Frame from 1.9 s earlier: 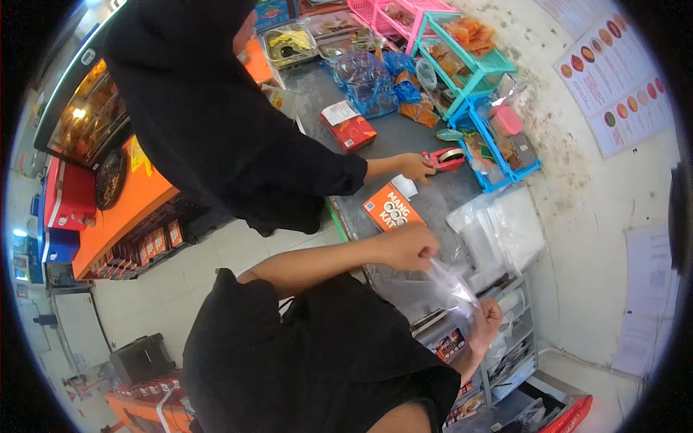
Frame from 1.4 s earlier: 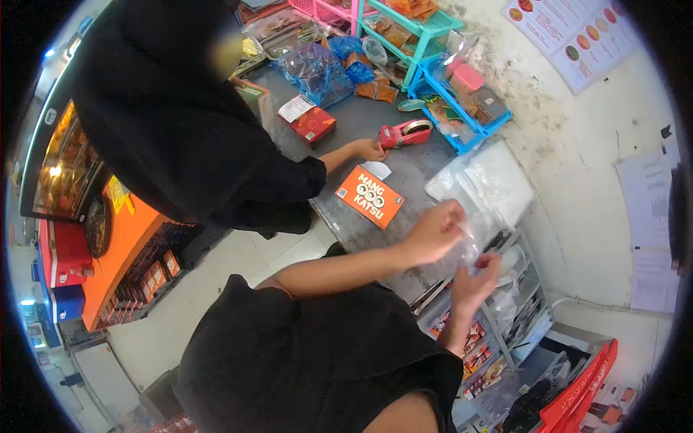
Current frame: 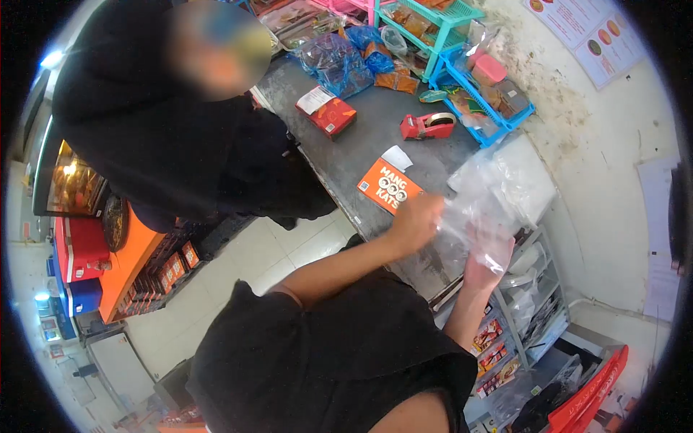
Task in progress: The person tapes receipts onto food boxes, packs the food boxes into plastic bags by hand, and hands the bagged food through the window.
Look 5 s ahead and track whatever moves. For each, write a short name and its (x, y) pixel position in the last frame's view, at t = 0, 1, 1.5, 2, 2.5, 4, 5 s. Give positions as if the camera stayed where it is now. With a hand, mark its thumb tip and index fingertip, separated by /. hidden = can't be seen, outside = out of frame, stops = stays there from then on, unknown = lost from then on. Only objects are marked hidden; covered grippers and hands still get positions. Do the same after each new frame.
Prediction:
clear plastic carrier bag: (474, 222) (506, 280) (439, 274) (407, 252) (423, 241) (432, 249) (426, 263)
left hand: (438, 211)/(434, 210) (450, 259)/(447, 252) (438, 248)/(445, 260) (389, 224)/(390, 217) (438, 215)/(447, 217) (418, 178)/(424, 186) (440, 258)/(448, 251)
right hand: (513, 237)/(503, 221) (463, 319)/(471, 307) (460, 296)/(479, 294) (436, 290)/(445, 286) (439, 270)/(449, 266) (476, 296)/(496, 282) (430, 280)/(449, 262)

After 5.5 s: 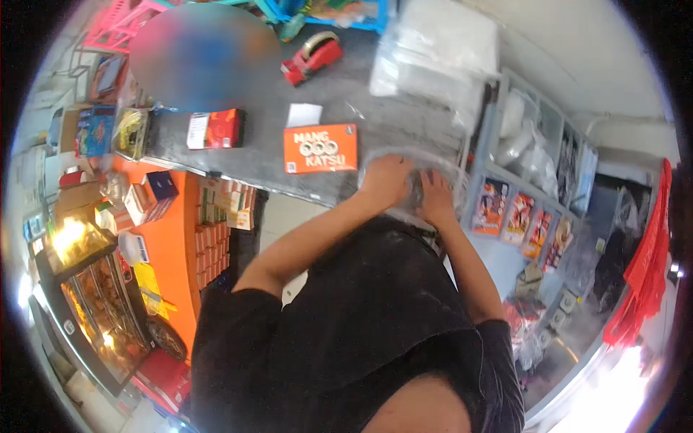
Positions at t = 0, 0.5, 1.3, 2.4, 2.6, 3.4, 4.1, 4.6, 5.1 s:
clear plastic carrier bag: (415, 184) (409, 181) (412, 184) (412, 184) (412, 184) (419, 181) (384, 178) stops
small translucent plastic packet: hidden hidden hidden (556, 170) (582, 176) (420, 190) hidden hidden hidden
left hand: (388, 170)/(390, 148) (296, 133)/(296, 124) (289, 125)/(277, 106) (272, 143)/(264, 140) (362, 156)/(357, 142) (415, 188)/(408, 166) (289, 146)/(291, 149) (283, 126)/(273, 123) (288, 151)/(284, 148)
right hand: (423, 197)/(423, 169) (384, 169)/(393, 149) (311, 194)/(310, 183) (562, 179)/(564, 177) (556, 182)/(558, 182) (438, 199)/(436, 186) (313, 143)/(320, 134) (304, 113)/(319, 100) (317, 158)/(302, 151)

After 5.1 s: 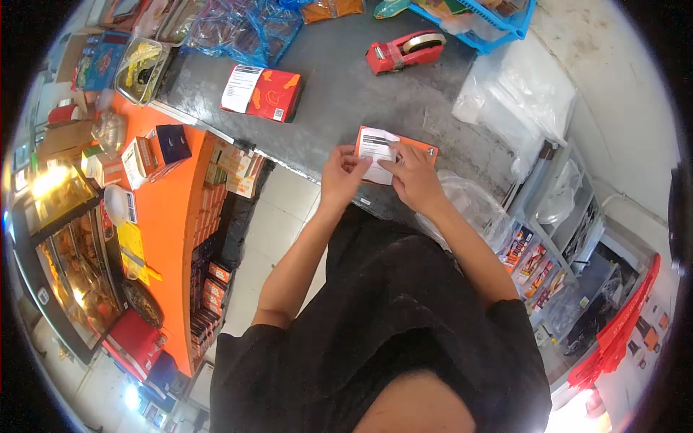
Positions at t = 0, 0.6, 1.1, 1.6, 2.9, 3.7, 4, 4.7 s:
orange Mang Katsu food box with receipt: (396, 158) (391, 159) (482, 209) (463, 213) (490, 254) (495, 247) (473, 221) (464, 199)
clear plastic carrier bag: (471, 211) (471, 211) (471, 211) (484, 224) (526, 288) (540, 284) (500, 256) (472, 212)
left hand: (366, 154)/(355, 145) (375, 172)/(351, 150) (419, 188)/(400, 174) (450, 214)/(441, 209) (490, 233)/(486, 235) (509, 258)/(510, 239) (531, 278)/(529, 260) (451, 207)/(454, 161)
right hand: (397, 173)/(384, 161) (380, 179)/(374, 131) (467, 231)/(486, 181) (446, 228)/(464, 190) (541, 278)/(547, 262) (552, 308)/(551, 275) (499, 317)/(530, 268) (450, 218)/(457, 190)

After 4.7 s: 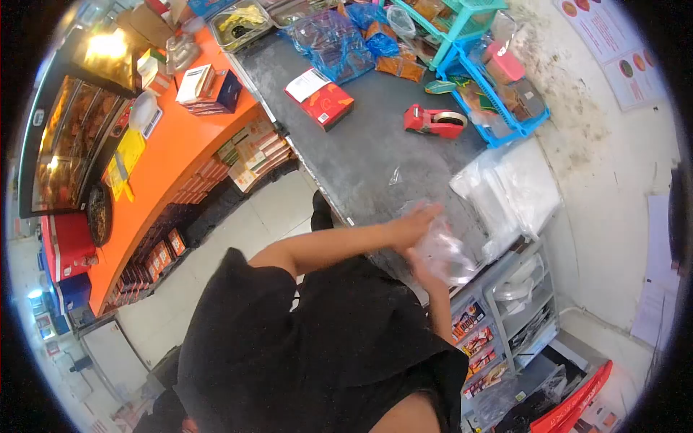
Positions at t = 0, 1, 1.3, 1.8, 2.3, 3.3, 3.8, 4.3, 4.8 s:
orange Mang Katsu food box with receipt: (435, 247) (479, 241) (504, 293) (487, 326) (465, 264) (421, 220) stops
clear plastic carrier bag: (441, 247) (500, 223) (537, 301) (523, 343) (494, 316) (451, 227) (441, 224) (435, 209) (438, 214)
thin white cable tie: hidden hidden hidden hidden hidden hidden (523, 255) (465, 224) (448, 238)
left hand: (421, 252)/(438, 213) (511, 219)/(518, 204) (559, 287)/(571, 274) (550, 322)/(557, 309) (508, 288)/(527, 276) (430, 220)/(433, 208) (438, 222)/(440, 209) (444, 223)/(446, 205) (445, 220)/(444, 204)
right hand: (422, 242)/(435, 223) (468, 269)/(483, 263) (460, 266)/(472, 259) (453, 266)/(462, 258) (426, 251)/(431, 240) (534, 261)/(536, 258) (525, 257)/(526, 257) (452, 217)/(454, 214) (442, 233)/(445, 230)

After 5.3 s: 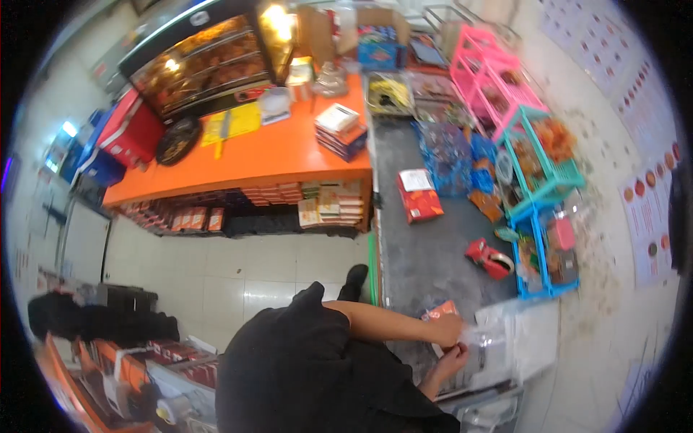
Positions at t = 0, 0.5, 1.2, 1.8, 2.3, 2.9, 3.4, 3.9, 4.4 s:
left hand: (455, 339)/(454, 334) (445, 342)/(450, 338) (448, 340)/(452, 337) (453, 335)/(461, 328) (453, 330)/(448, 321) (454, 340)/(464, 325) (458, 339)/(470, 327) stops
right hand: (457, 341)/(458, 339) (451, 344)/(451, 340) (443, 344)/(449, 341) (448, 344)/(453, 338) (448, 338)/(453, 337) (453, 345)/(452, 344) stops

